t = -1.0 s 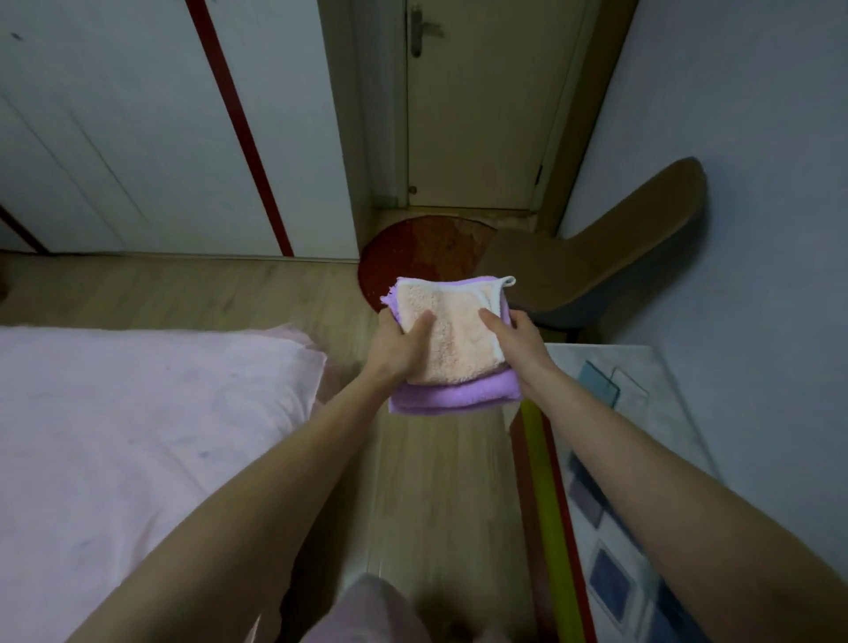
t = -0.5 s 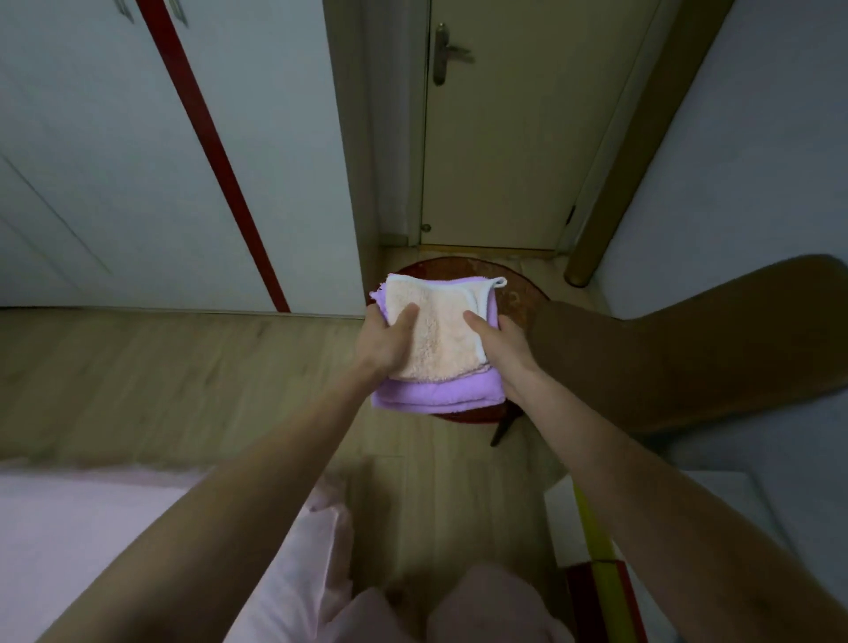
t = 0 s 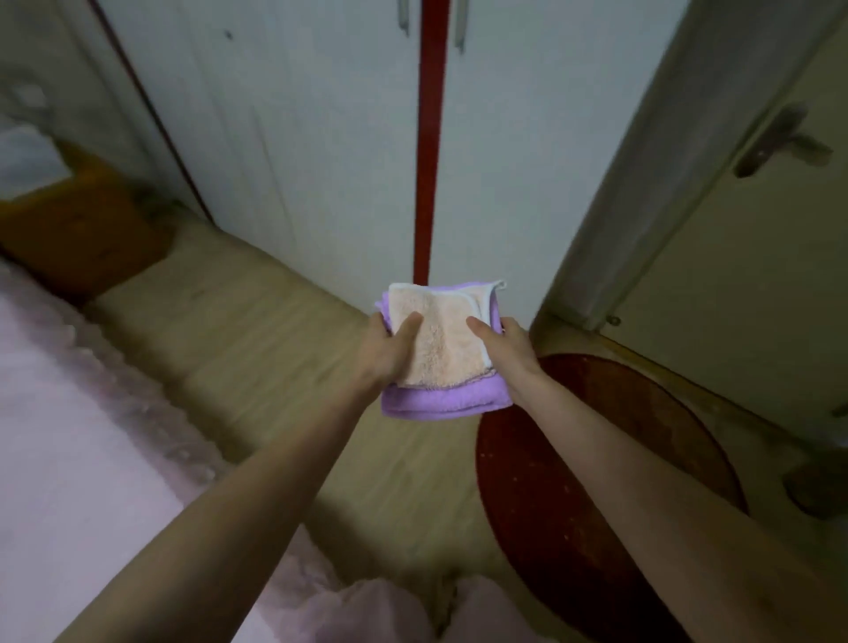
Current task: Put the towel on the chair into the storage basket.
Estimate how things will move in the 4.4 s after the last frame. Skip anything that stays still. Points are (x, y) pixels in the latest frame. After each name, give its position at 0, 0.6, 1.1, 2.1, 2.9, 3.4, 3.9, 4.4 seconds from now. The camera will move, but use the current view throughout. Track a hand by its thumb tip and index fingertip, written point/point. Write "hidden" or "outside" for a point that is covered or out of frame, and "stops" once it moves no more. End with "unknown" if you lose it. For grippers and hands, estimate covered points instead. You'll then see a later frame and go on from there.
stack of folded peach and purple towels: (443, 347) (190, 175) (96, 99) outside outside outside (3, 146) (0, 143)
left hand: (419, 313)/(402, 312) (148, 151)/(147, 171) (55, 84)/(54, 107) outside outside outside (8, 163)/outside (3, 158)/outside
right hand: (468, 318)/(478, 324) (209, 155)/(215, 160) (102, 79)/(109, 85) outside (6, 131)/(12, 132) (7, 130)/(16, 126) (24, 153)/(7, 141) (27, 154)/(3, 140)

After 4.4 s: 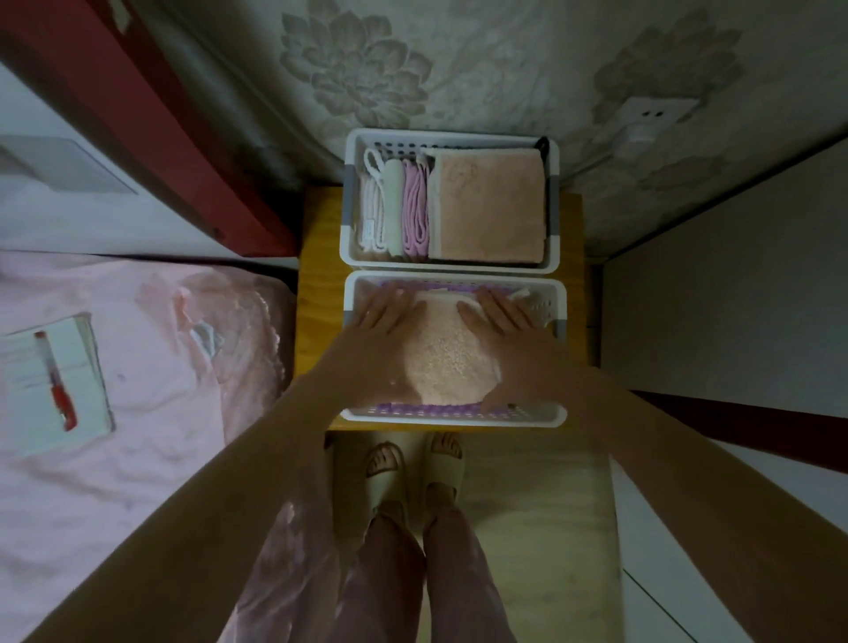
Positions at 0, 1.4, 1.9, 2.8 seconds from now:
left hand: (422, 392)/(418, 295) (353, 322)/(362, 323) (350, 325)/(366, 347) (358, 333)/(337, 319)
right hand: (471, 403)/(461, 300) (434, 392)/(458, 306) (438, 380)/(452, 311) (539, 342)/(545, 337)

